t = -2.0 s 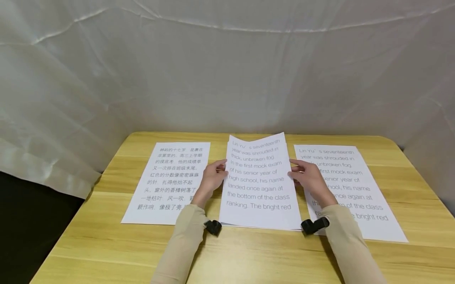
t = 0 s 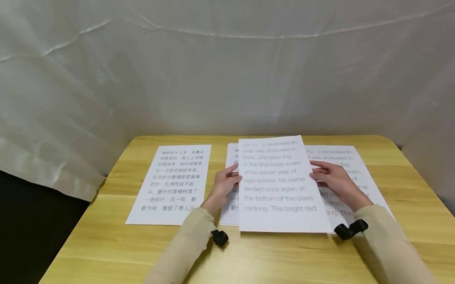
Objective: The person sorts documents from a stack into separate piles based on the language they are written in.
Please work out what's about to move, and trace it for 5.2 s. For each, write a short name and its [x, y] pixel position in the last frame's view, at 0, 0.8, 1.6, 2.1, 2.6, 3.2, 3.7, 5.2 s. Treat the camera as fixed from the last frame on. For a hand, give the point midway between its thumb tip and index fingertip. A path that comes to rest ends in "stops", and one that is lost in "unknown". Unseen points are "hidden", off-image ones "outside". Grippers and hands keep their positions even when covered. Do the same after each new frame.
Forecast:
white sheet with English text: [278, 181] [309, 182] [335, 185] [340, 185] stops
left hand: [241, 170] [272, 171] [294, 171] [302, 171] [302, 172] [299, 169] [275, 168] [230, 169]
right hand: [311, 168] [344, 170] [367, 170] [371, 171] [373, 173] [375, 179] [363, 172] [293, 167]

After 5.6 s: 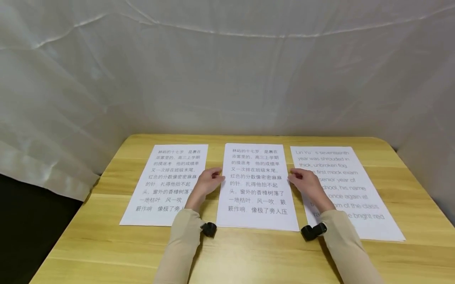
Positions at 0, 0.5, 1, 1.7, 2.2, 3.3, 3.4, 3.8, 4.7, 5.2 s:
white sheet with Chinese text: [256, 185] [256, 184] [256, 184] [256, 184] [256, 183] [259, 173] [259, 172] [259, 174] [259, 174] [251, 178]
left hand: [225, 175] [227, 175] [228, 173] [228, 171] [228, 169] [225, 165] [225, 165] [226, 165] [225, 166] [218, 168]

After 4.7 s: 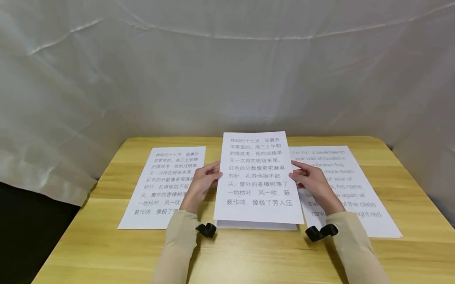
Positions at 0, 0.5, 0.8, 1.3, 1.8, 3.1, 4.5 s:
white sheet with Chinese text: [257, 175] [249, 180] [236, 181] [211, 182] [191, 183] [167, 184] [169, 185]
left hand: [223, 167] [216, 169] [203, 172] [179, 173] [159, 175] [138, 175] unknown
right hand: [292, 168] [284, 172] [271, 174] [247, 174] [225, 175] [202, 176] [201, 177]

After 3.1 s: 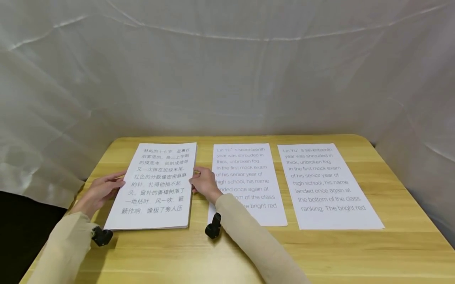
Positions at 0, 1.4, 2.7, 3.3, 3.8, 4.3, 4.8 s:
right hand: [193, 175] [193, 176] [253, 162] [273, 163] [277, 166] [277, 170] [275, 173]

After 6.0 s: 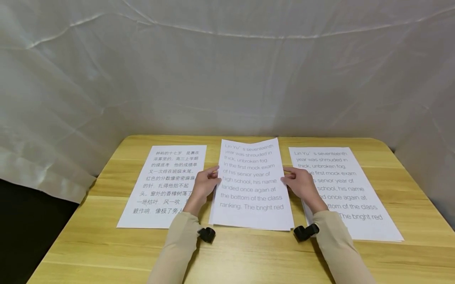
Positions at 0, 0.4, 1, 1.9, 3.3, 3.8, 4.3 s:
white sheet with English text: [251, 182] [252, 181] [254, 169] [256, 172] [306, 181] [331, 181] [341, 185]
left hand: [221, 173] [222, 173] [220, 164] [219, 166] [269, 172] [292, 175] [301, 186]
right hand: [285, 172] [284, 172] [291, 164] [293, 166] unknown

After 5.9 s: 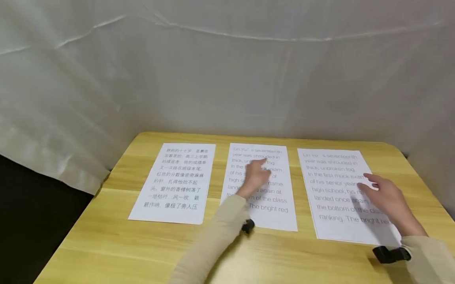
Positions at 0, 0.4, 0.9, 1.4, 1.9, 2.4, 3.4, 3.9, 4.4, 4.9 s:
white sheet with English text: [259, 183] [259, 183] [259, 183] [259, 183] [259, 183] [259, 181] [262, 173] [266, 175] [289, 179] [317, 185]
left hand: [269, 164] [234, 158] [230, 164] [228, 174] [234, 175] [232, 167] [230, 163] [233, 162] [254, 166] [281, 172]
right hand: [364, 178] [342, 164] [303, 163] [292, 173] [290, 175] [291, 173] [297, 166] [303, 168] [325, 171] [352, 177]

